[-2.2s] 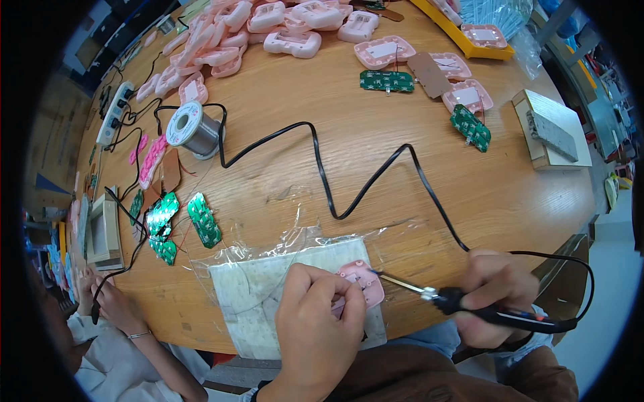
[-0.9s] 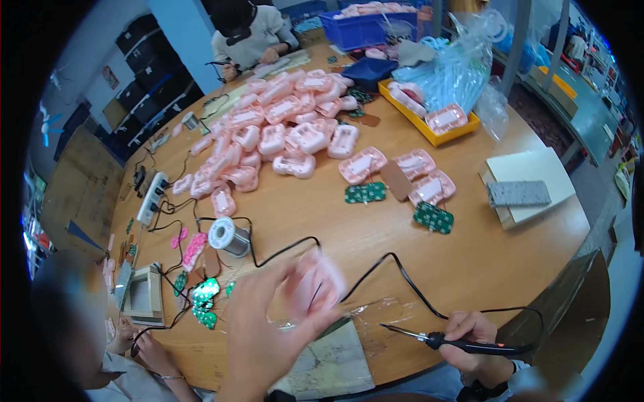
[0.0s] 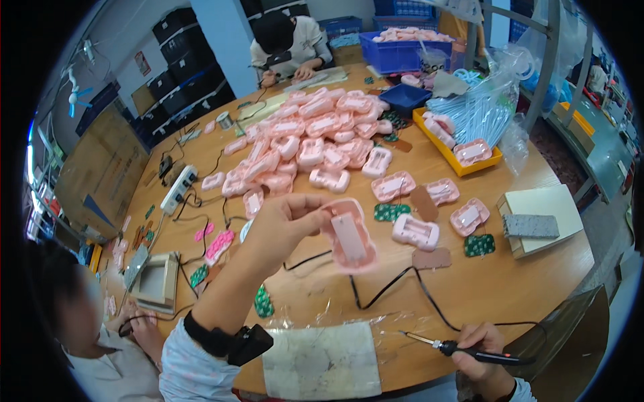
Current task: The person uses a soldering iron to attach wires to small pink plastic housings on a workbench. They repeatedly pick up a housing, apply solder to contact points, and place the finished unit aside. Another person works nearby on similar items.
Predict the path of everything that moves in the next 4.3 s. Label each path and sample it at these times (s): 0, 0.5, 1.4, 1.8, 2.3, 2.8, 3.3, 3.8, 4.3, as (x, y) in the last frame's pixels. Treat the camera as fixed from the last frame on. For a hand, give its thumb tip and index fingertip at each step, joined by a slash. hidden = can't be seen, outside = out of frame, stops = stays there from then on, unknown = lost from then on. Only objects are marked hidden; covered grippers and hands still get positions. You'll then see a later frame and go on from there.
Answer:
black soldering iron: (460, 351) (461, 363) (454, 363) (426, 374) (413, 377) (408, 372) (408, 372) (447, 350) (444, 351)
pink plastic housing: (348, 235) (345, 347) (342, 358) (349, 360) (346, 360) (348, 360) (349, 359) (338, 361) (338, 361)
left hand: (327, 213)/(334, 207) (330, 357)/(328, 338) (336, 349)/(332, 347) (351, 373)/(345, 369) (349, 371)/(345, 370) (346, 365)/(342, 364) (350, 364)/(346, 362) (289, 308)/(276, 295) (245, 302)/(237, 299)
right hand: (452, 357)/(467, 344) (454, 369)/(469, 355) (444, 371)/(460, 355) (418, 385)/(429, 370) (408, 387)/(414, 378) (402, 382)/(407, 372) (403, 382)/(408, 372) (439, 360)/(456, 341) (436, 360)/(455, 342)

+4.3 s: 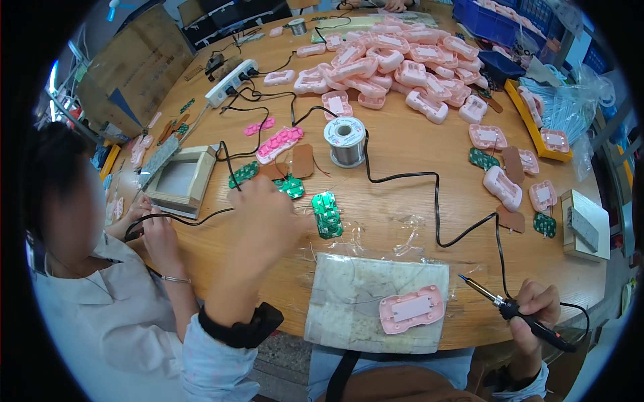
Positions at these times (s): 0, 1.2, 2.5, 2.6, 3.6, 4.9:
black soldering iron: (518, 315) (502, 296) (511, 329) (511, 333) (492, 346) (481, 328)
green circuit board with wires: (327, 215) (427, 327) (358, 316) (357, 317) (358, 327) hidden
left hand: (299, 216)/(290, 210) (421, 324)/(420, 303) (419, 321)/(418, 314) (420, 321)/(420, 314) (420, 321)/(417, 317) (416, 307)/(411, 310)
right hand: (510, 323)/(528, 307) (460, 321)/(486, 303) (490, 340)/(514, 320) (488, 344)/(514, 327) (476, 356)/(494, 345) (467, 337)/(482, 328)

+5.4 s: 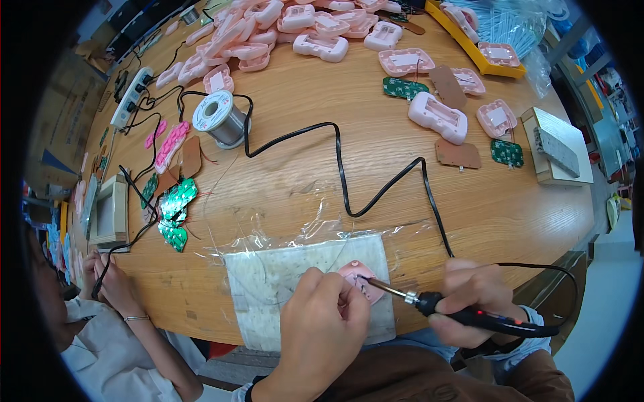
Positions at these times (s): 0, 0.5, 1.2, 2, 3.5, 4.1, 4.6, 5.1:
black soldering iron: (443, 307) (468, 297) (485, 288) (484, 279) (467, 291) (448, 308) (477, 325) (455, 347)
pink plastic housing: (353, 285) (355, 284) (344, 280) (461, 112) stops
pink plastic housing: (321, 46) (321, 46) (321, 46) (322, 61) (358, 321) (348, 318) (353, 318) (356, 318)
left hand: (354, 294)/(347, 300) (356, 293)/(346, 299) (360, 308)/(334, 270) (315, 68)/(321, 59) (348, 241)/(338, 234) (363, 334)/(366, 330) (363, 327)/(360, 324) (362, 329)/(358, 326)
right hand: (428, 318)/(444, 311) (452, 308)/(476, 290) (474, 296)/(492, 281) (469, 289)/(485, 277) (440, 311)/(442, 290) (407, 337)/(409, 312) (451, 352)/(476, 320) (443, 359)/(455, 349)

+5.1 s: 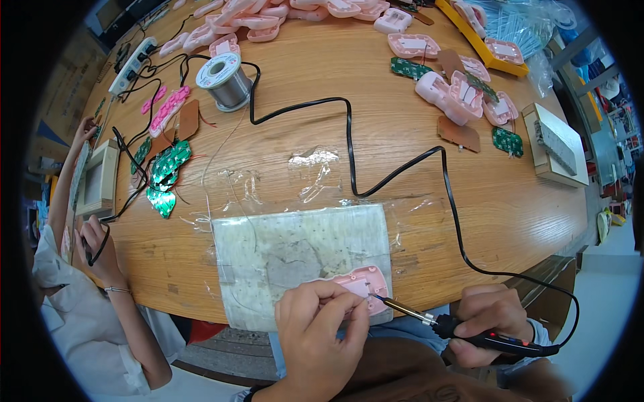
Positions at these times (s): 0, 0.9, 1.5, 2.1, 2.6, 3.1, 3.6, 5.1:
black soldering iron: (458, 330) (453, 322) (452, 322) (452, 321) (488, 285) (481, 284) (497, 242) (461, 326)
green circuit board with wires: (171, 160) (171, 160) (171, 160) (171, 160) (171, 160) (181, 155) (343, 306) hidden
left hand: (359, 308)/(355, 304) (360, 293)/(354, 295) (357, 293)/(354, 295) (354, 292)/(350, 290) (184, 178)/(177, 158) (177, 164)/(169, 161) (326, 321)/(316, 301) (358, 307)/(352, 306)
right hand: (444, 343)/(460, 331) (441, 336)/(455, 326) (440, 336)/(453, 329) (441, 333)/(456, 325) (475, 297)/(495, 278) (468, 298)/(489, 280) (425, 313)/(457, 278) (445, 340)/(465, 323)

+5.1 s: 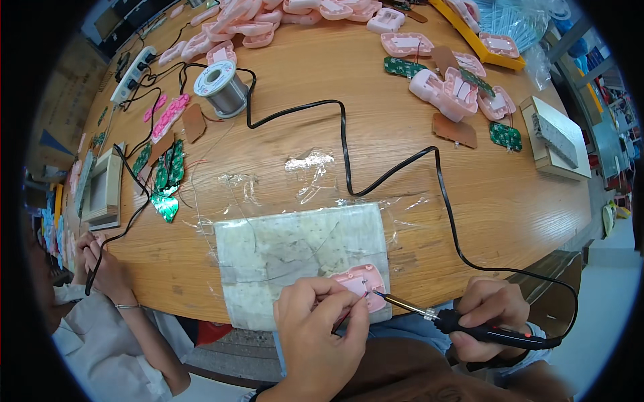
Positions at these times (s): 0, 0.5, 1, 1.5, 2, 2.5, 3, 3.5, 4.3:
black soldering iron: (460, 325) (466, 324) (463, 320) (456, 314) (456, 316) (470, 310) (484, 307) (478, 289) (491, 269)
pink plastic housing: (352, 290) (353, 290) (352, 293) (354, 294) (354, 296) (351, 294) (342, 293) (445, 101) (441, 110)
green circuit board with wires: hidden hidden hidden hidden hidden hidden hidden (422, 119) (402, 121)
pink plastic housing: (335, 9) (335, 9) (335, 9) (335, 9) (335, 9) (335, 9) (335, 9) (335, 9) (331, 286)
left hand: (356, 306)/(350, 305) (355, 305)/(349, 305) (357, 303)/(352, 301) (354, 294)/(351, 296) (354, 298)/(351, 302) (351, 295)/(343, 300) (351, 314)/(342, 281) (393, 54)/(368, 40) (347, 304)/(342, 288)
right hand: (444, 339)/(464, 321) (446, 340)/(464, 325) (447, 335)/(469, 318) (441, 330)/(461, 313) (442, 330)/(458, 319) (455, 326)/(476, 312) (470, 319)/(491, 306) (463, 302)/(481, 286) (478, 283)/(497, 265)

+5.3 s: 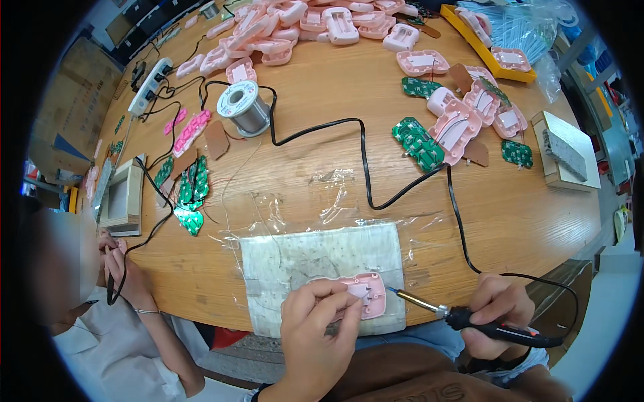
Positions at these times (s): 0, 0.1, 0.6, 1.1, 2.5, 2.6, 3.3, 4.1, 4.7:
black soldering iron: (471, 322) (462, 325) (446, 329) (450, 333) (483, 296) (485, 298) (486, 305) (422, 290) (481, 310)
green circuit board with wires: (189, 219) (189, 219) (189, 219) (189, 219) (195, 221) (197, 223) (193, 218) (344, 317) (312, 314)
left hand: (353, 305)/(350, 297) (353, 306)/(349, 299) (356, 304)/(351, 297) (359, 310)/(356, 304) (220, 219)/(209, 209) (225, 221)/(212, 210) (220, 245)/(217, 241) (336, 318)/(334, 311) (344, 329)/(339, 322)
right hand: (454, 336)/(477, 317) (445, 342)/(465, 324) (434, 340)/(446, 332) (437, 347)/(452, 336) (471, 310)/(490, 290) (471, 311)/(490, 291) (472, 319)/(493, 299) (369, 324)/(396, 299) (447, 344)/(481, 304)

